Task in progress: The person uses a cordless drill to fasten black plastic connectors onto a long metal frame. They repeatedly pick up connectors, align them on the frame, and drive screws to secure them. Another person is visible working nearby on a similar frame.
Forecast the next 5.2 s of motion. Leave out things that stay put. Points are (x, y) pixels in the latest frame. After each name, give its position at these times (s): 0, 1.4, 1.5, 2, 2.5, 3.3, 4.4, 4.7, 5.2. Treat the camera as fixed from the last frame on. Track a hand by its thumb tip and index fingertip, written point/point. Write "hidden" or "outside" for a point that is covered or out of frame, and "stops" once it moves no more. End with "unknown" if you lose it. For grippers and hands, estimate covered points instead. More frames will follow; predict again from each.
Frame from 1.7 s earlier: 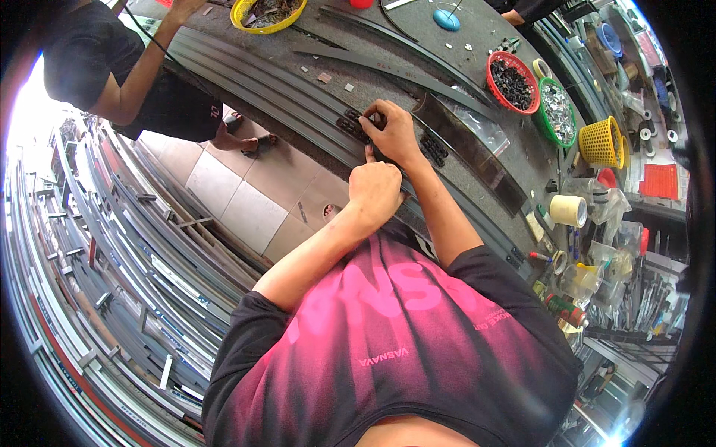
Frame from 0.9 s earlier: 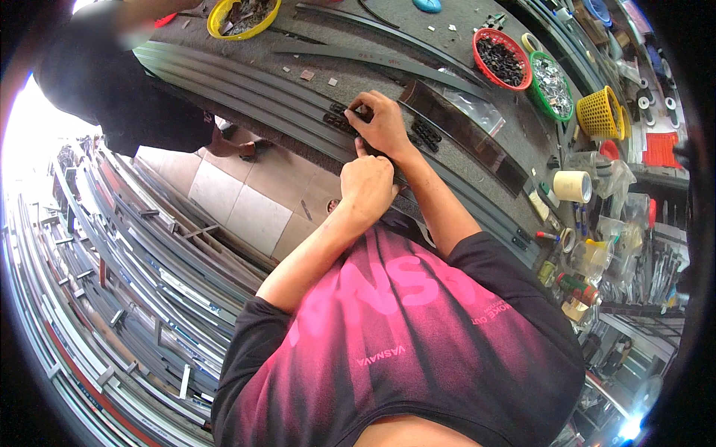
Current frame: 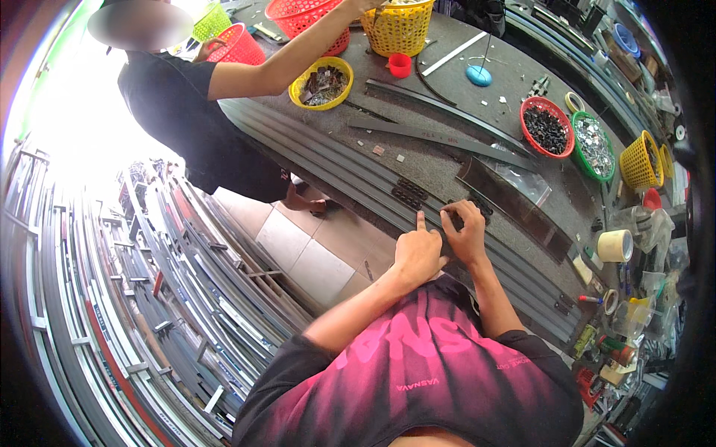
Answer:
green cordless drill: (584, 339) (584, 339) (584, 339) (584, 339) (584, 339) (584, 339) (595, 350) (563, 317) (508, 273)
left hand: (440, 262)/(426, 240) (437, 243)/(408, 232) (441, 240)/(414, 236) (434, 245)/(426, 236) (431, 249)/(425, 242) (422, 240)/(407, 225) (415, 170)/(408, 163) (334, 112)/(332, 108) (287, 109)/(331, 86)
right hand: (442, 215)/(445, 211) (466, 241)/(461, 238) (470, 238)/(466, 237) (439, 235)/(439, 234) (436, 245)/(441, 242) (584, 344)/(592, 330) (576, 361)/(596, 320) (532, 330)/(532, 296) (471, 278)/(478, 259)

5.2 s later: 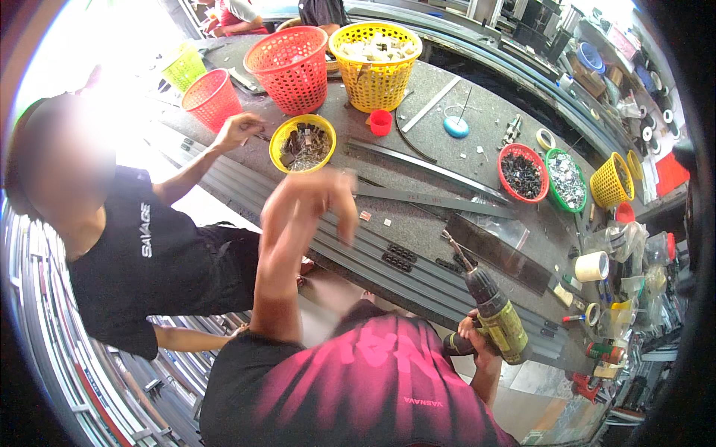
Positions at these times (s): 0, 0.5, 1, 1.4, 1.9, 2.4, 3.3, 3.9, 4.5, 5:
green cordless drill: (499, 322) (450, 273) (449, 283) (458, 293) (472, 287) (437, 264) (407, 239) (401, 245) (396, 250) (384, 232)
small silver screw: hidden hidden hidden hidden hidden hidden hidden hidden (263, 150) (227, 202)
left hand: (302, 218)/(343, 186) (171, 436)/outside outside outside (303, 183)/(305, 177) (323, 159)/(323, 158) (322, 158)/(318, 153) (314, 147)/(313, 145) (258, 155)/(260, 153) (223, 205)/(225, 202)
right hand: (465, 330)/(470, 311) (418, 299)/(414, 275) (419, 310)/(413, 286) (427, 318)/(424, 293) (445, 307)/(441, 287) (404, 279)/(409, 258) (380, 255)/(383, 236) (375, 261)/(379, 243) (368, 265)/(370, 248) (358, 253)/(361, 234)

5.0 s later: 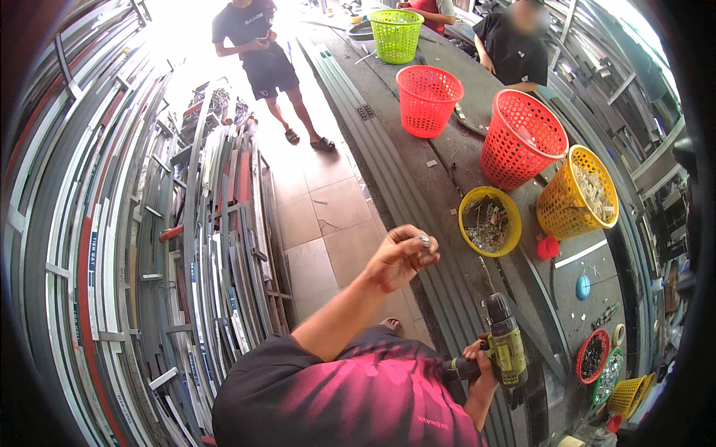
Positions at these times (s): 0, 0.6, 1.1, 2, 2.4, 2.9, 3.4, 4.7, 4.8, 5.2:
green cordless drill: (506, 350) (496, 346) (502, 360) (502, 362) (504, 366) (513, 383) (515, 380) (515, 375) stops
small silver screw: (425, 241) hidden hidden hidden (483, 289) hidden hidden hidden hidden hidden
left hand: (420, 242)/(421, 239) (131, 414)/(144, 407) (137, 413)/(153, 423) outside (473, 295)/(475, 289) (482, 303)/(487, 297) (487, 304)/(490, 301) stops
right hand: (477, 352)/(483, 334) (466, 350)/(472, 330) (473, 363)/(480, 344) (473, 367)/(477, 347) (476, 365)/(480, 350) (491, 378)/(497, 362) (496, 377)/(503, 361) (491, 373)/(499, 357) stops

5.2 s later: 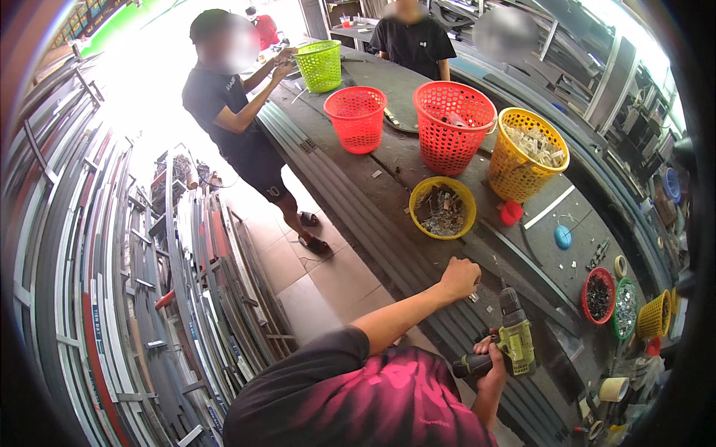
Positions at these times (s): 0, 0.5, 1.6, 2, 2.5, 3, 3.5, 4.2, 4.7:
green cordless drill: (515, 341) (515, 339) (516, 340) (494, 335) (478, 335) (475, 345) (474, 371) (505, 433) (511, 407)
small silver screw: hidden hidden (478, 278) (421, 280) (410, 278) (401, 277) (412, 303) (503, 341) (498, 348)
left hand: (472, 287)/(473, 284) (474, 284)/(475, 284) (478, 279)/(473, 282) (417, 281)/(423, 282) (404, 284)/(407, 278) (394, 279)/(399, 271) (403, 301)/(412, 297) (494, 337)/(507, 319) (483, 341)/(489, 337)
right hand: (489, 346)/(493, 329) (489, 342)/(493, 327) (489, 344)/(491, 328) (470, 346)/(471, 343) (457, 347)/(459, 345) (449, 356)/(451, 352) (444, 379)/(453, 364) (479, 429)/(485, 420) (490, 409)/(495, 404)

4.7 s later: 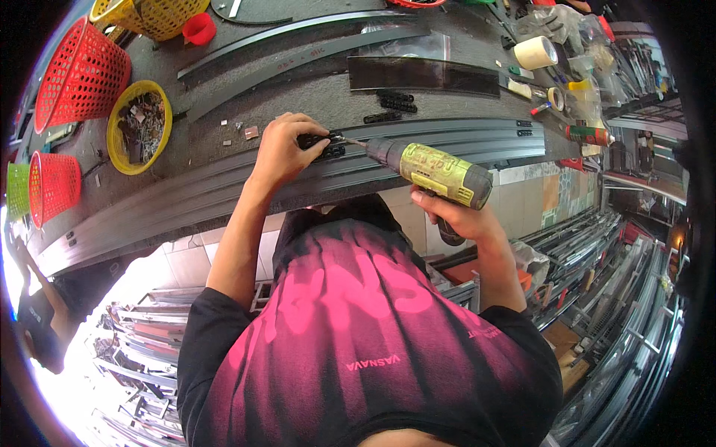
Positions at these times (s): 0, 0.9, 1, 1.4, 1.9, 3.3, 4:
green cordless drill: (434, 173) (436, 166) (435, 165) (415, 169) (404, 159) (410, 171) (371, 175)
left hand: (323, 144)/(324, 133) (325, 144)/(326, 133) (325, 145)/(326, 134) (327, 148)/(328, 138) (330, 150)/(330, 140) (237, 123)/(233, 121) (188, 156)/(200, 147)
right hand: (413, 199)/(413, 187) (412, 191)/(412, 177) (413, 191)/(414, 174) (426, 197)/(419, 148) (431, 196)/(412, 150) (384, 203)/(380, 180) (337, 210)/(334, 195)

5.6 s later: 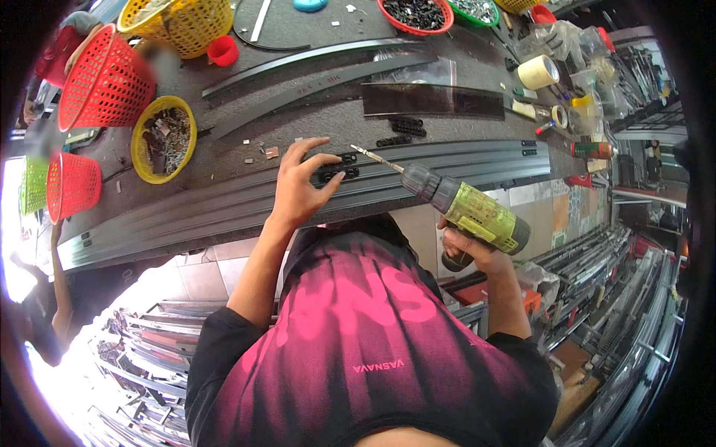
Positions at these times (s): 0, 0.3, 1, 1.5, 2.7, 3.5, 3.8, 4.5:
green cordless drill: (475, 215) (453, 222) (438, 216) (438, 213) (432, 182) (405, 133) (393, 121) (411, 130)
small silver screw: (356, 148) (364, 170) (357, 173) (358, 173) hidden hidden hidden hidden
left hand: (339, 175)/(336, 158) (340, 179)/(341, 170) (341, 180)/(341, 169) (342, 181)/(344, 171) (359, 183)/(357, 178) (333, 156)/(325, 147) (279, 151)/(271, 142) (276, 133)/(270, 133)
right hand: (440, 236)/(438, 224) (432, 243)/(431, 228) (420, 237)/(420, 221) (425, 238)/(427, 219) (453, 215)/(437, 172) (397, 161)/(396, 142) (388, 152)/(391, 136) (401, 154)/(402, 142)

